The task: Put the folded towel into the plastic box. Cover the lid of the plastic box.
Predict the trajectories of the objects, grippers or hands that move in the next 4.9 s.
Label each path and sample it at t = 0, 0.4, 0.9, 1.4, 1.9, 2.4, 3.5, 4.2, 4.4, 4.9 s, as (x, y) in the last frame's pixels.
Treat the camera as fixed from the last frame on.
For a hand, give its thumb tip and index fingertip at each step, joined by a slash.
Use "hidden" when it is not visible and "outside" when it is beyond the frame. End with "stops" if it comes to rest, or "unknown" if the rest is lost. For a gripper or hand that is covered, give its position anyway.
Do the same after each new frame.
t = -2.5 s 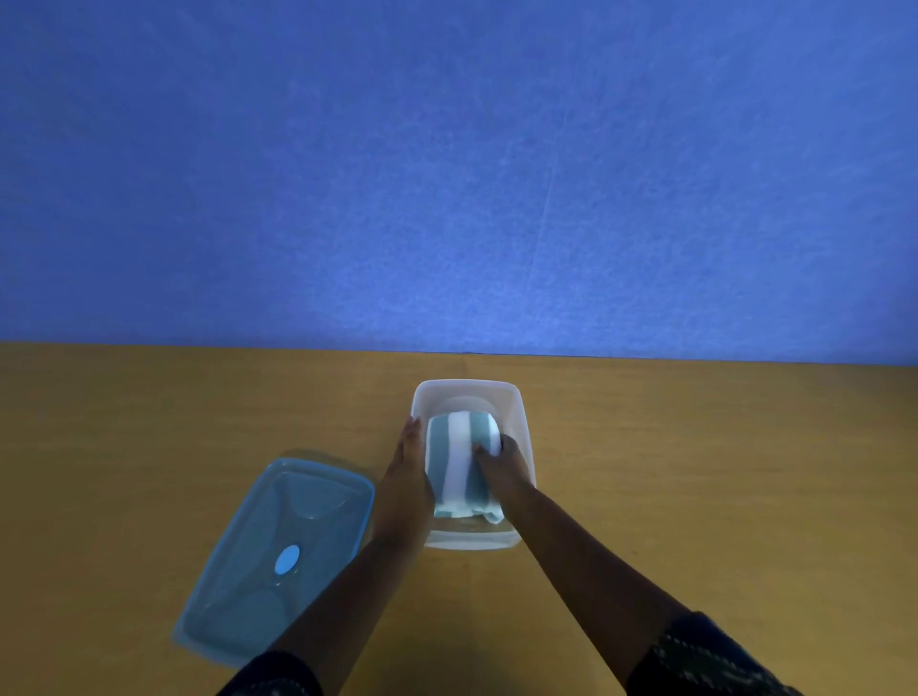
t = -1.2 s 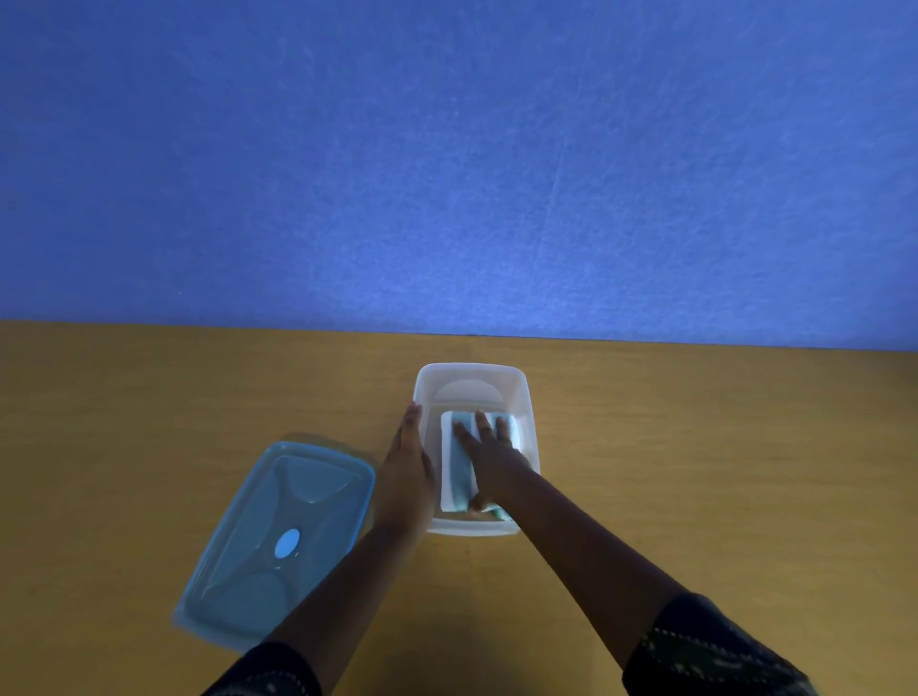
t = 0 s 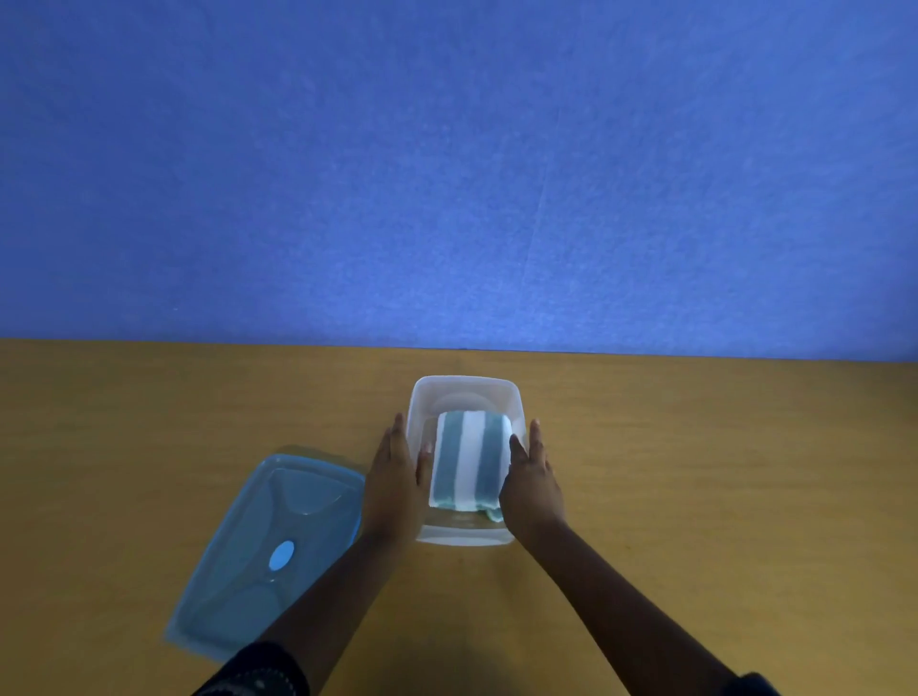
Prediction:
translucent blue plastic lid: (280, 555) (278, 558) (287, 522) (354, 404) (466, 409) (470, 412) (469, 440) (469, 445) (469, 449) (466, 452)
left hand: (422, 448)/(399, 414) (381, 531)/(321, 508) (354, 508)/(343, 473) (338, 377)/(339, 343) (395, 373)/(404, 335) (405, 397)/(404, 364) (405, 462)/(419, 471) (407, 464)/(400, 445) (406, 468)/(402, 446) (402, 477)/(398, 450)
right hand: (510, 480)/(513, 425) (513, 479)/(511, 433) (509, 457)/(520, 421) (482, 446)/(494, 406) (515, 412)/(517, 380) (520, 404)/(512, 397) (515, 431)/(530, 415) (514, 433)/(529, 416) (513, 438)/(528, 421) (522, 446)/(533, 425)

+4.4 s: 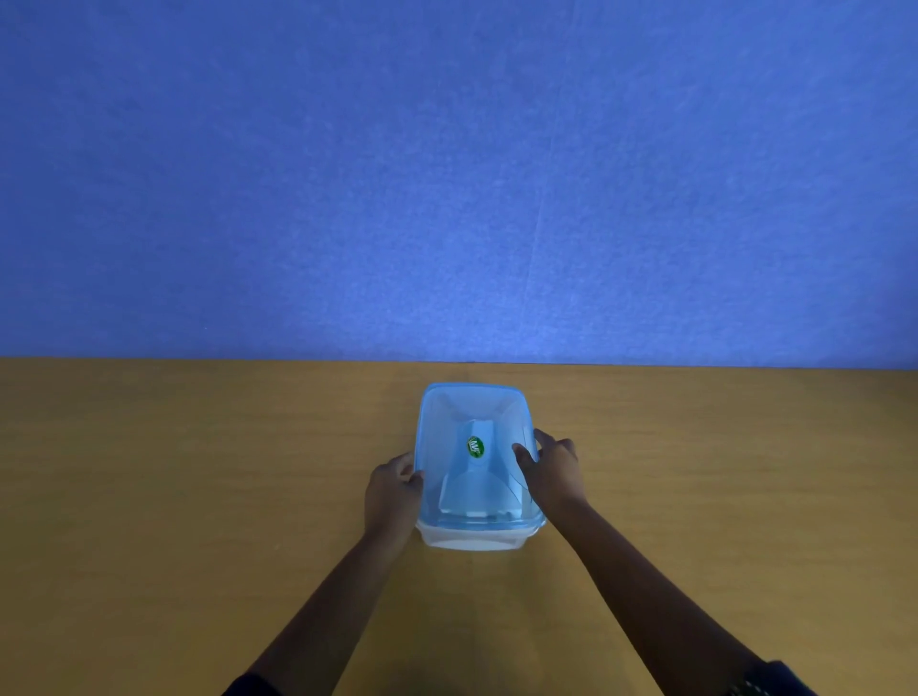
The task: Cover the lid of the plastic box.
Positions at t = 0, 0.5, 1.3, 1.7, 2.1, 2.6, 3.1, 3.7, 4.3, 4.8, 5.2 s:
left hand: (417, 470)/(414, 450) (413, 477)/(410, 453) (413, 482)/(411, 462) (415, 480)/(414, 464) (415, 480)/(416, 464) (414, 480)/(417, 466) (414, 479)/(415, 464) (414, 486)/(415, 472) (423, 455)/(409, 472) (418, 444)/(410, 464) (417, 445)/(409, 462)
right hand: (518, 441)/(533, 426) (526, 449)/(538, 429) (530, 450)/(542, 455) (529, 449)/(541, 471) (523, 445)/(531, 481) (524, 446)/(525, 488) (526, 449)/(526, 494) (525, 450)/(524, 491) (522, 454)/(524, 504) stops

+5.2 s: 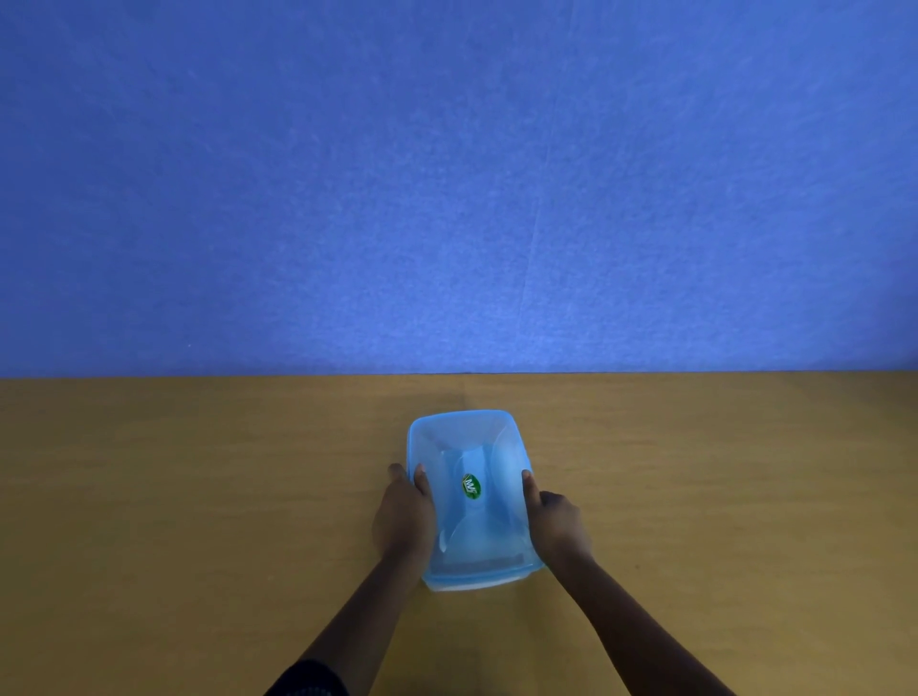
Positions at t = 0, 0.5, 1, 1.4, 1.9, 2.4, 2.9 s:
folded teal and white striped towel: (476, 504) (476, 503) (477, 501) (471, 497) (403, 467) (333, 438) (324, 425)
clear plastic box: (470, 504) (471, 503) (472, 502) (468, 497) (399, 467) (326, 439) (316, 424)
translucent blue plastic lid: (470, 489) (469, 490) (470, 492) (465, 485) (396, 455) (324, 426) (316, 411)
left hand: (414, 466)/(407, 484) (409, 466)/(403, 480) (409, 467)/(404, 483) (407, 457)/(401, 479) (336, 435)/(331, 456) (265, 431)/(266, 428) (258, 410)/(260, 405)
right hand: (525, 473)/(529, 526) (527, 471)/(526, 509) (525, 474)/(525, 503) (522, 473)/(524, 515) (452, 440)/(453, 482) (371, 413)/(378, 444) (360, 406)/(370, 428)

